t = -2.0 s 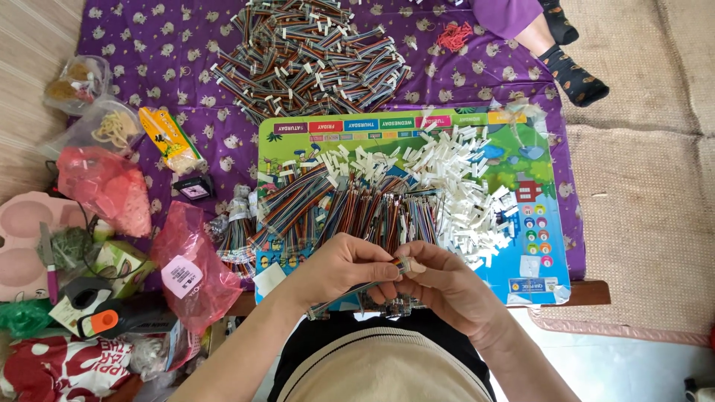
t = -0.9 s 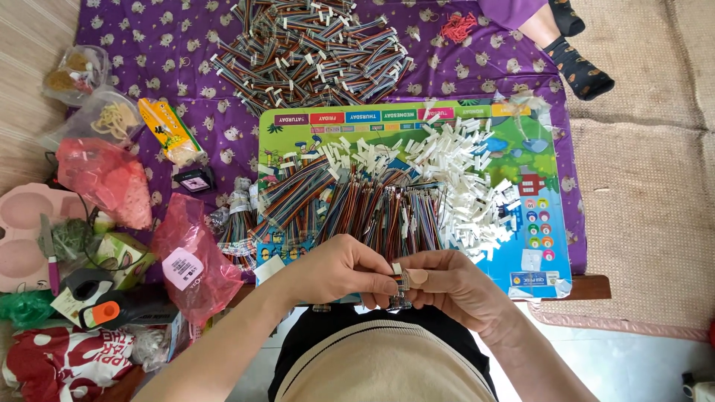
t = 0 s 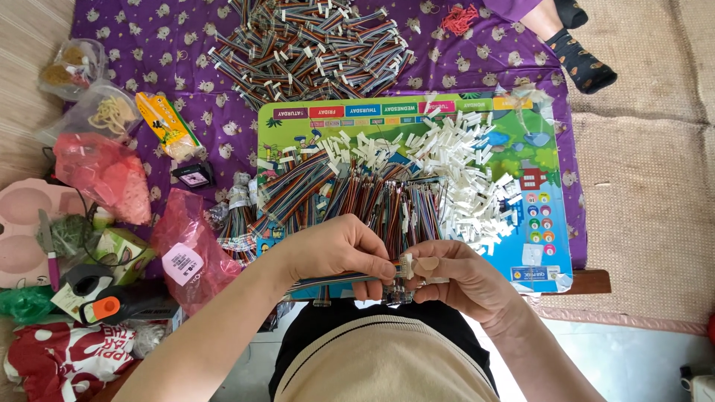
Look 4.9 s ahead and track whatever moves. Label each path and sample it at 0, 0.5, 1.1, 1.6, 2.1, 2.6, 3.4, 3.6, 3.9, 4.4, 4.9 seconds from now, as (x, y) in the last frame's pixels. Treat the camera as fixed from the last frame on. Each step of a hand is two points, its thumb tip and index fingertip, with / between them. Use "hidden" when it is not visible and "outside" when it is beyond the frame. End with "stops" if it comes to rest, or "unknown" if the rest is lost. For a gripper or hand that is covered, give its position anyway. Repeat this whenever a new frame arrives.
multicolored ribbon cable: (340, 279) (339, 281) (337, 278) (337, 276) (351, 283) (367, 257) (293, 192) hidden hidden hidden hidden
multicolored ribbon cable: hidden hidden hidden hidden hidden hidden hidden hidden (364, 219) (388, 210) (379, 234)
small white connector housing: (408, 266) (406, 267) (403, 265) (401, 263) (396, 271) (399, 261) (327, 163) hidden hidden hidden hidden
handful of white connector housings: (437, 280) (434, 281) hidden hidden hidden hidden (430, 268) (450, 261) (414, 283) hidden hidden
left hand: (395, 277)/(393, 283) (395, 279)/(393, 283) (390, 278)/(387, 282) (395, 275)/(390, 280) (385, 278)/(384, 294) (387, 263)/(378, 280) (324, 176)/(321, 176) (352, 231)/(335, 232) (357, 248)/(353, 256) (400, 252)/(411, 256) (377, 186)/(389, 182)
right hand: (420, 265)/(405, 260) (418, 269)/(404, 261) (417, 265)/(404, 259) (410, 266)/(400, 261) (399, 276)/(394, 270) (404, 264)/(397, 260) (417, 243)/(407, 241) (441, 248)/(434, 229) (397, 257)/(382, 262) (389, 270)/(396, 281) (396, 289)/(407, 303)

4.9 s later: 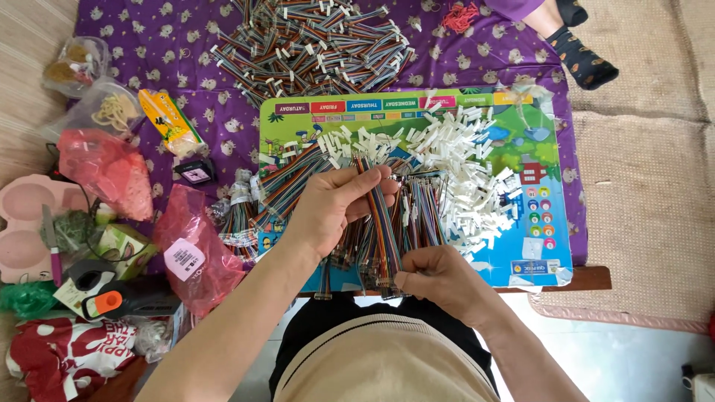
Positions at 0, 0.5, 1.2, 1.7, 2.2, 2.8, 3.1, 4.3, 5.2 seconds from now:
multicolored ribbon cable: (380, 223) (384, 260) (377, 259) (378, 264) (377, 268) (373, 269) (373, 272) (360, 264) (352, 291)
small white connector housing: hidden hidden hidden hidden hidden hidden hidden (411, 219) (419, 266)
handful of white connector housings: hidden hidden hidden (444, 239) (441, 240) (439, 242) (437, 243) (433, 239) (424, 284)
left hand: (378, 175)/(390, 171) (419, 231)/(416, 240) (410, 234)/(408, 241) (412, 237)/(410, 243) (414, 246)/(416, 248) (410, 244)/(410, 248) (412, 246)/(412, 252) (400, 227)/(406, 235) (408, 278)/(409, 283)
right hand: (397, 279)/(407, 292) (431, 202)/(425, 222) (425, 210)/(416, 213) (428, 209)/(415, 225) (421, 205)/(415, 227) (416, 216)/(407, 226) (423, 216)/(409, 227) (434, 214)/(408, 200) (412, 270)/(397, 254)

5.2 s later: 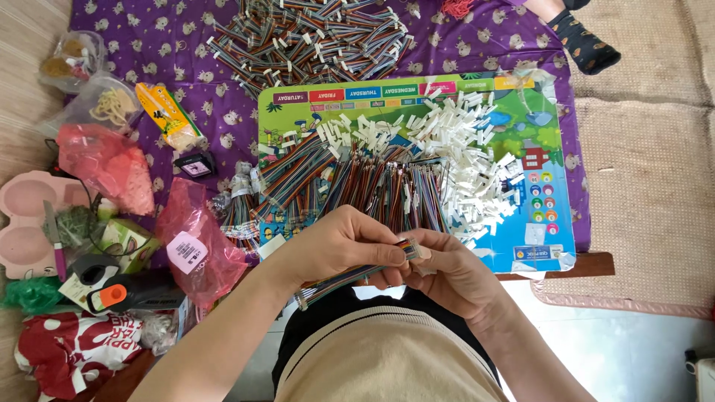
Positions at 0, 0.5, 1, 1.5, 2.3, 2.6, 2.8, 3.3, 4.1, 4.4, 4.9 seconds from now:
multicolored ribbon cable: (352, 275) (345, 263) (342, 262) (341, 260) (341, 253) (338, 254) (340, 258) (345, 263) (353, 260) (367, 239) hidden
small white connector housing: (419, 251) (413, 245) (411, 244) (411, 246) (407, 232) (404, 236) (404, 241) (406, 241) (409, 236) (409, 235) hidden
handful of white connector housings: (425, 269) (438, 262) hidden hidden hidden hidden hidden hidden hidden hidden hidden
left hand: (407, 260)/(409, 266) (401, 260)/(400, 267) (396, 260)/(397, 266) (397, 257)/(397, 258) (400, 243)/(394, 251) (397, 242)/(397, 256) (392, 241)/(391, 261) (397, 245)/(394, 263) (401, 240)/(396, 265) (396, 238)/(387, 255) (349, 191)/(350, 195)
right hand: (412, 255)/(397, 240) (430, 249)/(411, 234) (428, 248)/(410, 232) (426, 252)/(411, 238) (407, 233)/(405, 229) (411, 241)/(404, 235) (410, 246)/(403, 242) (410, 246)/(404, 243) (414, 241)/(407, 238) (412, 237)/(406, 234) (410, 225)/(400, 222)

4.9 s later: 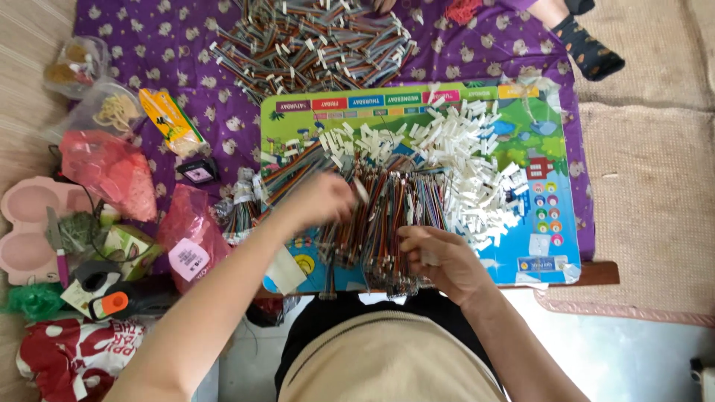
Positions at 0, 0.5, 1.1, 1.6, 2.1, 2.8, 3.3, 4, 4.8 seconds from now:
multicolored ribbon cable: hidden hidden (353, 209) (402, 205) (387, 192) (374, 201) (377, 220) (370, 262) (361, 256)
left hand: (350, 201)/(351, 205) (342, 234)/(332, 245) (340, 229)/(335, 247) (403, 251)/(414, 238) (401, 228)/(411, 214) (394, 214)/(407, 212) (360, 165)/(377, 159) (411, 234)/(409, 242) (395, 223)/(398, 230)
right hand: (412, 236)/(402, 232) (441, 221)/(426, 218) (392, 241)/(381, 244) (396, 245)/(388, 243) (395, 248)/(395, 257) (397, 260)/(401, 271) (393, 276)/(390, 286) (404, 199)/(397, 216) (408, 192)/(402, 228)

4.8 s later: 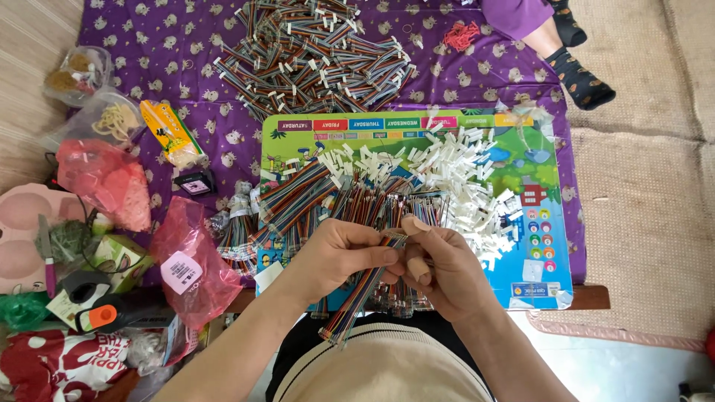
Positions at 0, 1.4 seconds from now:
right hand: (410, 222)/(403, 258) (408, 228)/(420, 263)

